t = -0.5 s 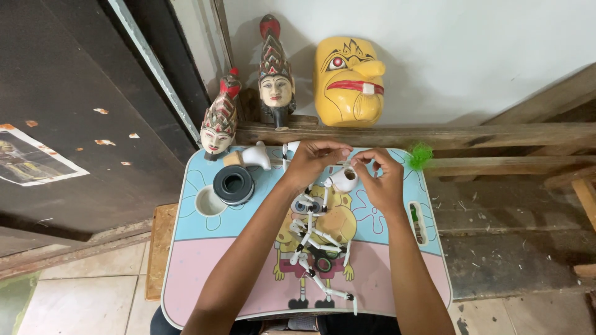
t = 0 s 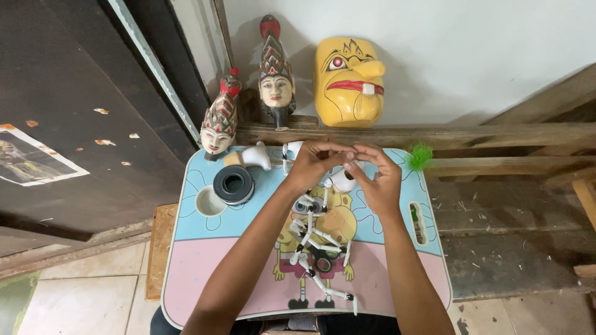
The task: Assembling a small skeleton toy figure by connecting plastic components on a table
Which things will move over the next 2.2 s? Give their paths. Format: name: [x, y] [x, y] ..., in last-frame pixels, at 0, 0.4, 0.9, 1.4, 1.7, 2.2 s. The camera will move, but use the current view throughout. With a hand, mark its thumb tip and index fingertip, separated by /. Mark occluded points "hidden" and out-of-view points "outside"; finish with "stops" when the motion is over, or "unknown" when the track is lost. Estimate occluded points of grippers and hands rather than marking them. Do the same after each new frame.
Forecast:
left hand: [348, 157]/[351, 148] [354, 152]/[355, 144] [346, 151]/[349, 143] [344, 147]/[347, 145] [340, 143]/[342, 144] [345, 152]/[346, 152]
right hand: [347, 166]/[355, 149] [355, 156]/[357, 151] stops

